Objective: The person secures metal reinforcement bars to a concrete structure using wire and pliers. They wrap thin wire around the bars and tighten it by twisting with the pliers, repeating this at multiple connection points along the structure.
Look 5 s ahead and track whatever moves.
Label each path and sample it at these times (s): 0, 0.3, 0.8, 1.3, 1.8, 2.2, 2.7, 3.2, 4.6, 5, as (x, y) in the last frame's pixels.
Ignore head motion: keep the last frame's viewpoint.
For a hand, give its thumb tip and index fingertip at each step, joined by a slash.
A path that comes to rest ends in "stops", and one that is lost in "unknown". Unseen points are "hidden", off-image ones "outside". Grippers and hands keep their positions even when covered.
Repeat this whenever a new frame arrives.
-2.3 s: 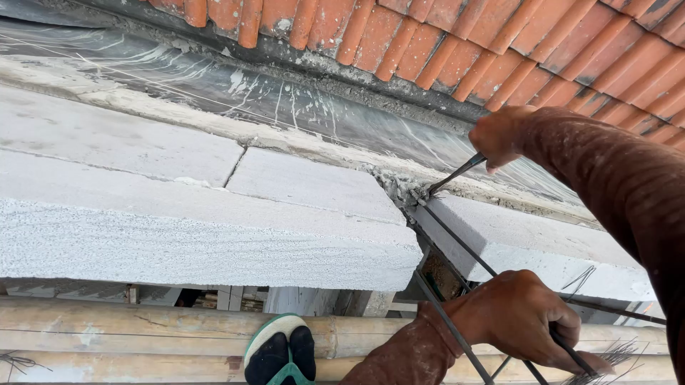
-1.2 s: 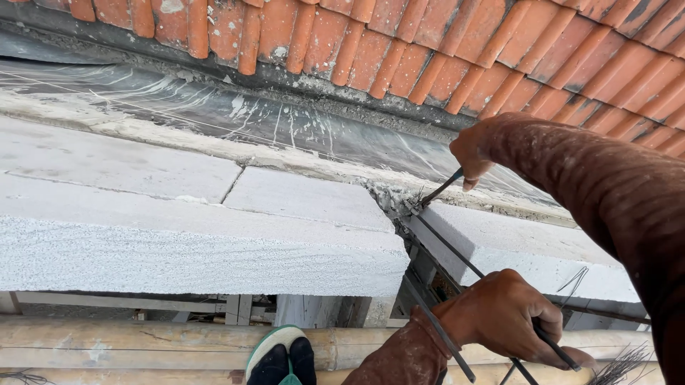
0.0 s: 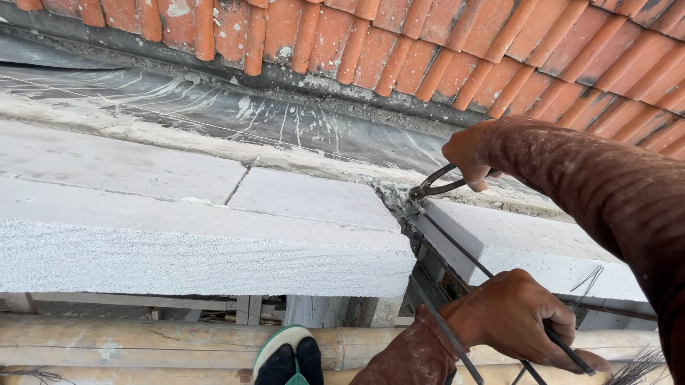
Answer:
steel pincer pliers: (441, 182) (482, 160) (534, 371) (458, 342) (453, 351) (432, 346) (382, 249) (380, 221) (385, 241) (383, 289)
left hand: (591, 380)/(542, 353) (579, 371)/(532, 348) outside/(618, 359) outside outside/(338, 363) (358, 307)/(350, 275) (355, 245)/(353, 223) (354, 242)/(353, 209) (357, 241)/(352, 204) (354, 241)/(353, 210)
right hand: (484, 188)/(473, 168) (519, 191)/(532, 170) outside outside/(479, 369) outside/(489, 375) outside/(458, 375) (395, 313)/(403, 269) (399, 254)/(388, 244) (415, 294)/(423, 266) (409, 365)/(411, 353)

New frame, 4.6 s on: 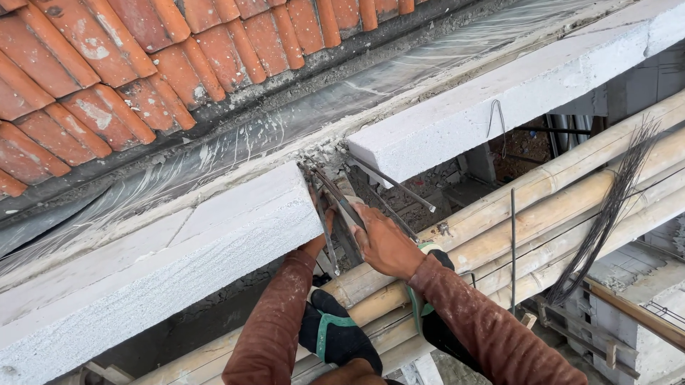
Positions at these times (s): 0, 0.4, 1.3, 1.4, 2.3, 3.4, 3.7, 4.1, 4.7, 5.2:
steel pincer pliers: (339, 199) (371, 235) (340, 245) (346, 245) (319, 256) (491, 250) (486, 262) stops
short bent piece of tie wire: (497, 120) (497, 120) (497, 120) (497, 120) (497, 120) (497, 120) (497, 120) (488, 140) (336, 282) (295, 248)
left hand: (334, 210)/(310, 185) (328, 212)/(314, 189) (351, 252)/(351, 238) (348, 250)/(348, 237) (338, 239)/(342, 230) (293, 349)/(291, 339) outside/(292, 373) outside (291, 299)/(288, 283) (292, 248)/(292, 244)
right hand: (355, 229)/(357, 203) (397, 281)/(399, 271) (347, 272)/(342, 257) (358, 271)/(355, 259) (332, 277)/(329, 260) (495, 287)/(515, 275) (526, 186)/(512, 183) (507, 171)/(498, 172) (344, 289)/(343, 286) (300, 248)/(302, 248)

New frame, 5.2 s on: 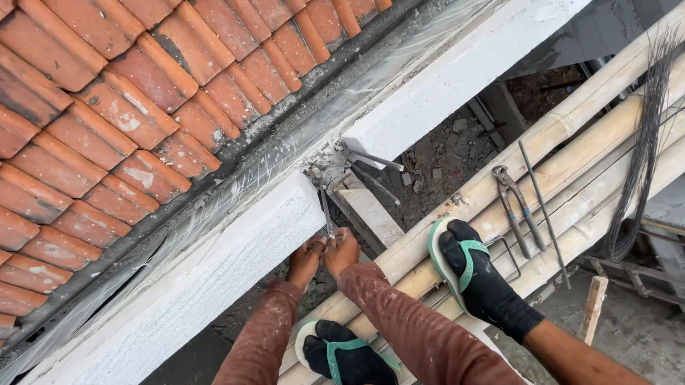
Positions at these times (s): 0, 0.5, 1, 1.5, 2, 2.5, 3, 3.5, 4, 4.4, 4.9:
short bent piece of tie wire: (325, 240) (331, 215) (329, 203) (327, 202) (326, 200) (325, 198) (326, 196) (325, 201) (321, 200) (321, 200) (318, 212)
left hand: (323, 240)/(323, 238) (316, 240)/(318, 240) (318, 249)/(321, 252) (317, 242)/(317, 239) (307, 202)/(308, 200) (311, 200)/(313, 199) (311, 202)/(314, 201) (312, 201)/(314, 201) (307, 195)/(308, 195) stops
right hand: (330, 238)/(332, 238) (333, 207)/(333, 206) (332, 199)/(332, 197) (331, 204)/(330, 200) (333, 208)/(330, 200) (334, 208)/(331, 202) (335, 205)/(333, 198) (337, 217)/(336, 208) (329, 218)/(329, 210) (329, 216)/(327, 199) (321, 215)/(319, 212)

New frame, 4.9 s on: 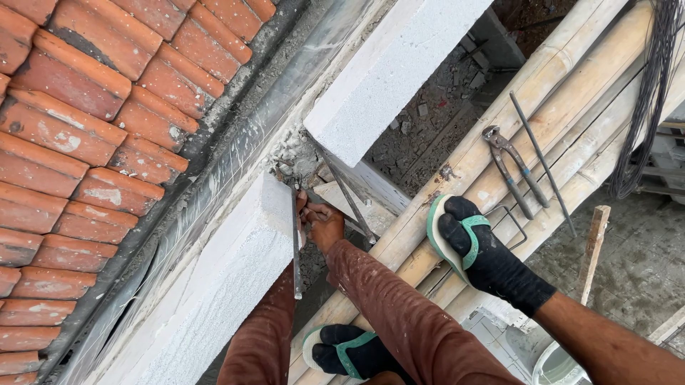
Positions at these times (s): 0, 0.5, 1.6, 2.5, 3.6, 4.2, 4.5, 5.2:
steel pincer pliers: (514, 169) (514, 169) (514, 169) (514, 169) (514, 169) (497, 153) (493, 157) (311, 221)
short bent piece of tie wire: (303, 211) (302, 212) (300, 196) hidden hidden hidden hidden hidden
left hand: (284, 192)/(287, 191) (283, 190)/(287, 190) (288, 192)/(293, 192) (303, 191)/(308, 193) (288, 209)/(294, 212) (293, 204)/(300, 208) (296, 208)/(301, 213) (290, 199)/(293, 204)
right hand: (307, 212)/(305, 209) (303, 214)/(303, 215) (302, 204)/(305, 193) (308, 202)/(305, 190) (298, 203)/(299, 195) (482, 171)/(523, 149) (484, 183)/(508, 163) (313, 232)/(303, 230)

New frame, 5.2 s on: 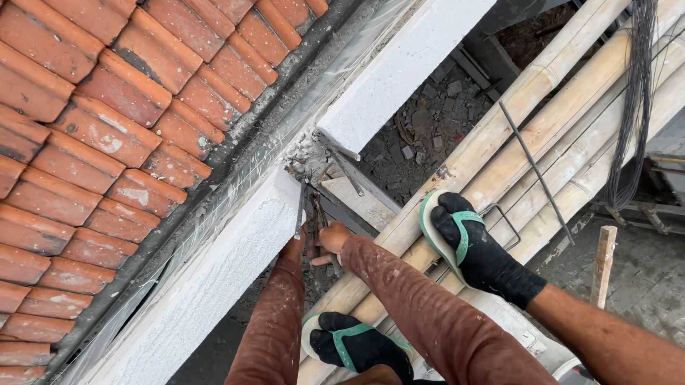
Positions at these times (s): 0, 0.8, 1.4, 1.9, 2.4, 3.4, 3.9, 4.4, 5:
left hand: (301, 205)/(304, 211) (296, 202)/(296, 208) (299, 204)/(296, 209) (310, 211)/(307, 215) (317, 208)/(315, 211) (325, 211)/(302, 208) (312, 205)/(304, 207) (315, 210)/(305, 212) (316, 212)/(308, 214)
right hand: (321, 233)/(311, 232) (314, 233)/(311, 223) (309, 247)/(320, 236) (442, 239)/(429, 210) (444, 245)/(433, 216) (444, 244)/(433, 213) unknown

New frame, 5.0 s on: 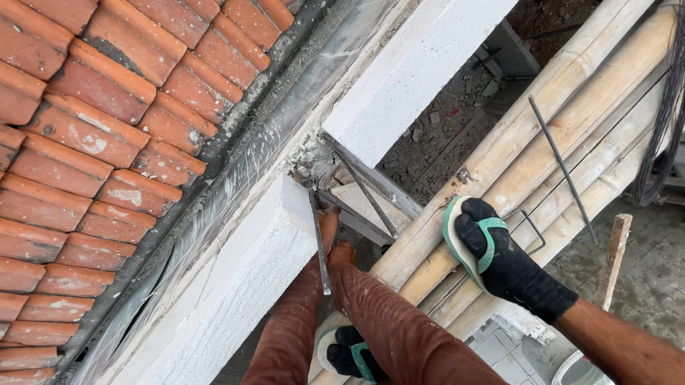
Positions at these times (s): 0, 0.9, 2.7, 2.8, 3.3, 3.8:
steel pincer pliers: (325, 227) (326, 227) (324, 251) (318, 265) (374, 287) (423, 303)
left hand: (323, 211)/(313, 211) (320, 209)/(311, 210) (315, 205)/(314, 207) (311, 204)/(313, 205) (326, 264)/(340, 250) (389, 278)/(395, 275)
right hand: (463, 247)/(452, 221) (462, 248)/(455, 222) (349, 260)/(345, 254) (309, 267)/(307, 269) (372, 303)/(376, 310) (478, 345)/(436, 321)

